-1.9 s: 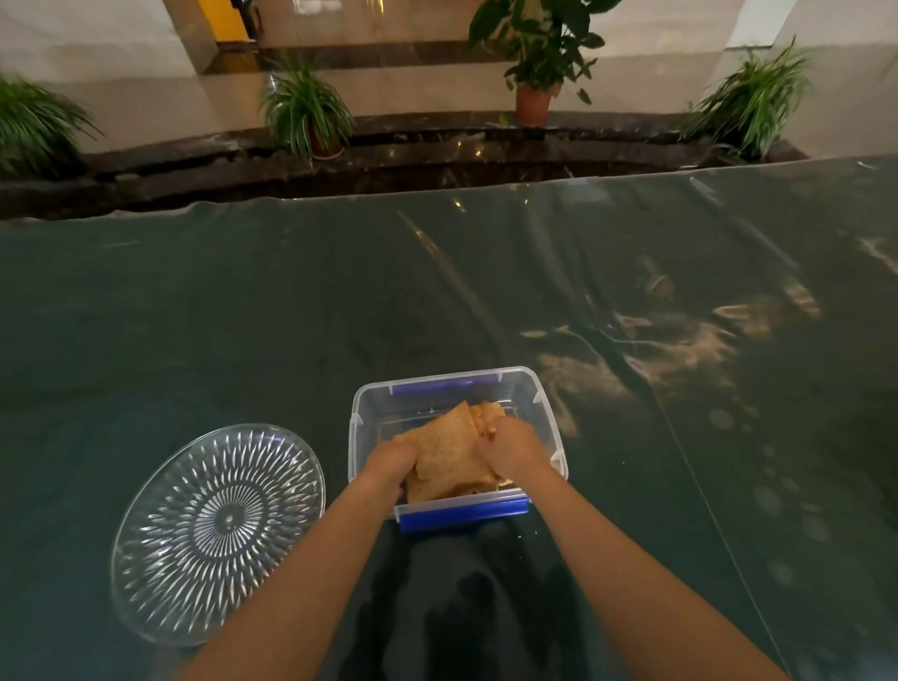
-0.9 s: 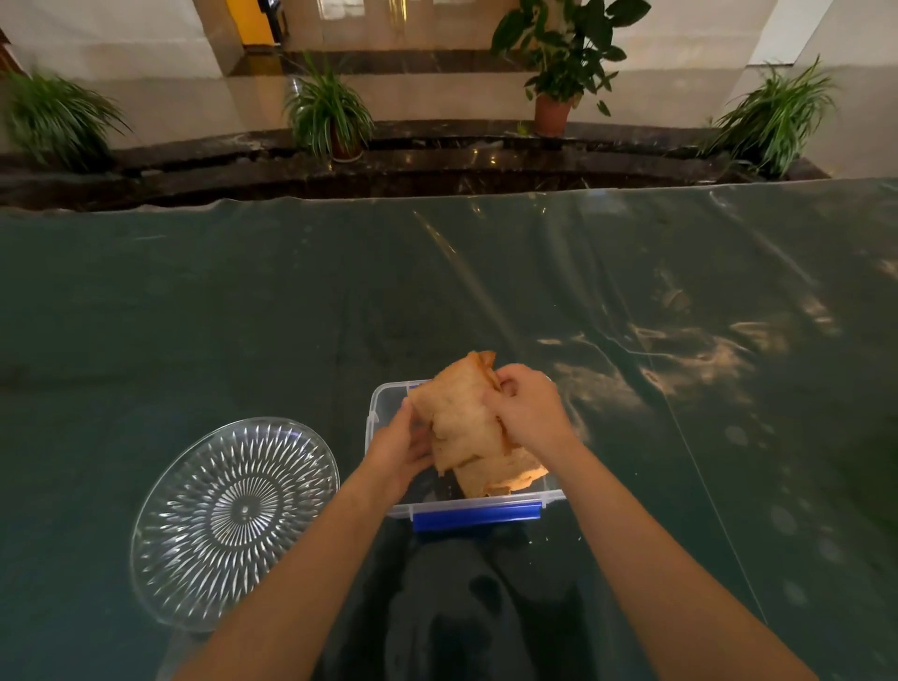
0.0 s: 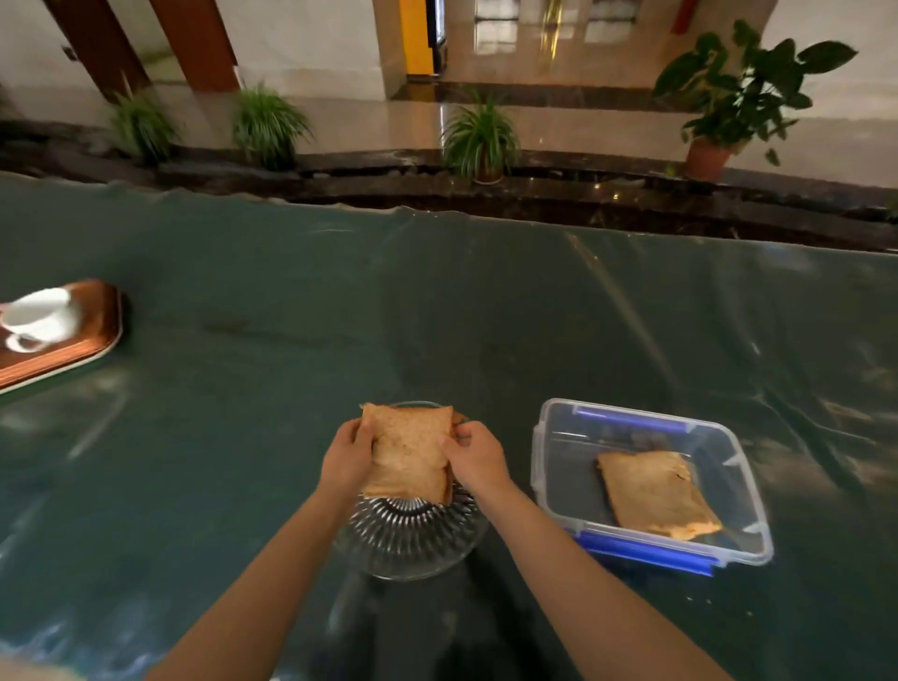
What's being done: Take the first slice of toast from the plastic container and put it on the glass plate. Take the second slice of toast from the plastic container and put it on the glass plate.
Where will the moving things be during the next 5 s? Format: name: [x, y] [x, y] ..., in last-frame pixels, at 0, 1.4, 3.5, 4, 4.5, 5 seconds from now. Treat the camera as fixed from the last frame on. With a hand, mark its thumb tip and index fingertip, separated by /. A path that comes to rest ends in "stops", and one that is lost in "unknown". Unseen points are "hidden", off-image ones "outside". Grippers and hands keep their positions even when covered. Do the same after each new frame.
slice of toast: [655, 493] [655, 493] [652, 492] [656, 490] [653, 490] [645, 469]
left hand: [369, 417]/[372, 420] [391, 413]/[391, 401] [637, 478]/[625, 478] [642, 494]/[640, 491] [641, 479]/[638, 484] [622, 445]/[611, 431]
right hand: [443, 435]/[440, 440] [446, 447]/[455, 439] [687, 483]/[697, 457] [694, 471]/[687, 443] [681, 476]/[687, 459] [688, 442]/[671, 449]

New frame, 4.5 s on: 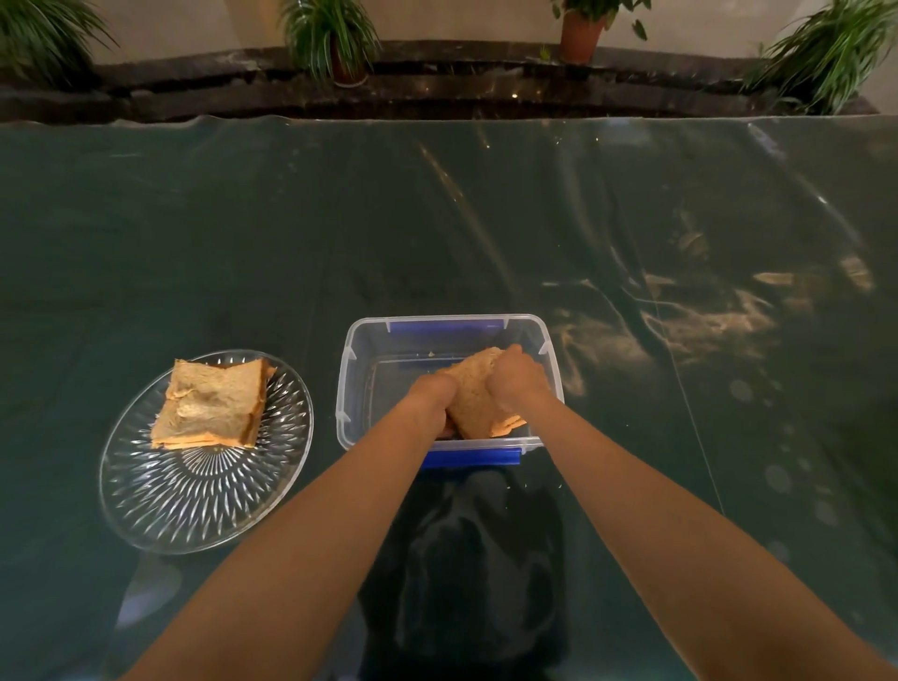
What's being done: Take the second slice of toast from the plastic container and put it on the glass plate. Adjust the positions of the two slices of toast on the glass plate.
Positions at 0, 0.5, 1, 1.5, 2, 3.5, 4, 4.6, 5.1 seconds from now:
slice of toast: [477, 393] [464, 375] [463, 382] [431, 342] [212, 413] [202, 434] [203, 438] [200, 446] [186, 454]
left hand: [459, 386]/[462, 391] [434, 356]/[431, 343] [435, 356]/[434, 341] [395, 301]/[400, 278] [176, 376]/[196, 376] [124, 396]/[151, 386] [150, 392]/[173, 390] [157, 399]/[176, 389] [154, 402]/[158, 414]
right hand: [502, 374]/[512, 356] [501, 340]/[493, 349] [506, 352]/[498, 354] [482, 298]/[480, 304] [258, 367]/[271, 370] [264, 395]/[281, 403] [241, 401]/[257, 394] [237, 406]/[249, 406] [232, 407]/[240, 410]

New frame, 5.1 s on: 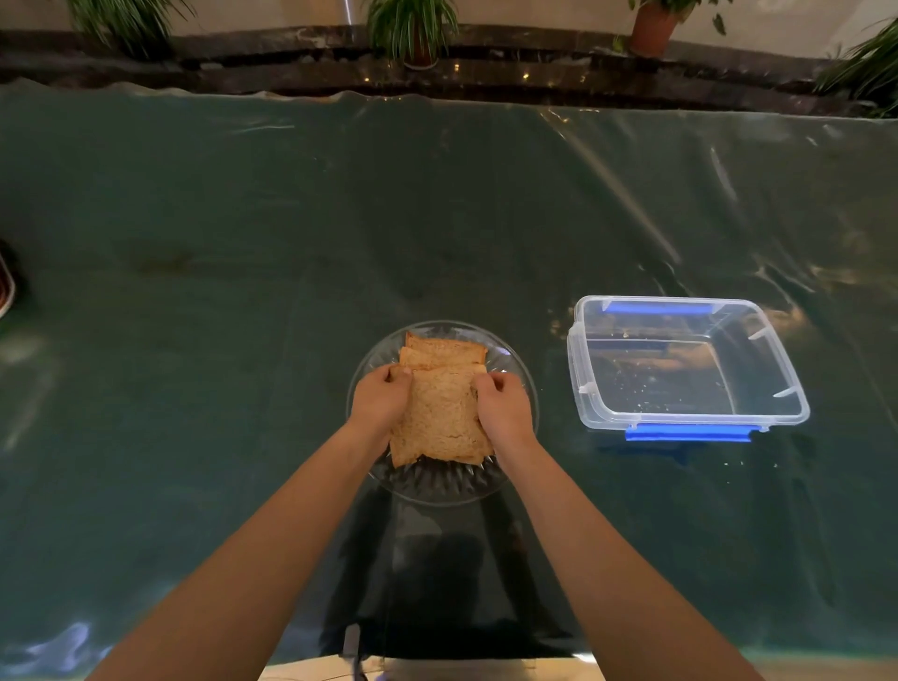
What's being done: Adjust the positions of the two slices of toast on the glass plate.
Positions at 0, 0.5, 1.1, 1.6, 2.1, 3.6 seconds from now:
left hand: [403, 364]/[416, 375] [406, 378]/[418, 378] [413, 373]/[400, 369] [411, 389]/[403, 382] [409, 399]/[404, 396] [410, 387]/[398, 378]
right hand: [482, 372]/[478, 377] [480, 385]/[479, 389] [485, 372]/[488, 379] [484, 396]/[494, 386] [486, 407]/[492, 400] [477, 389]/[488, 381]

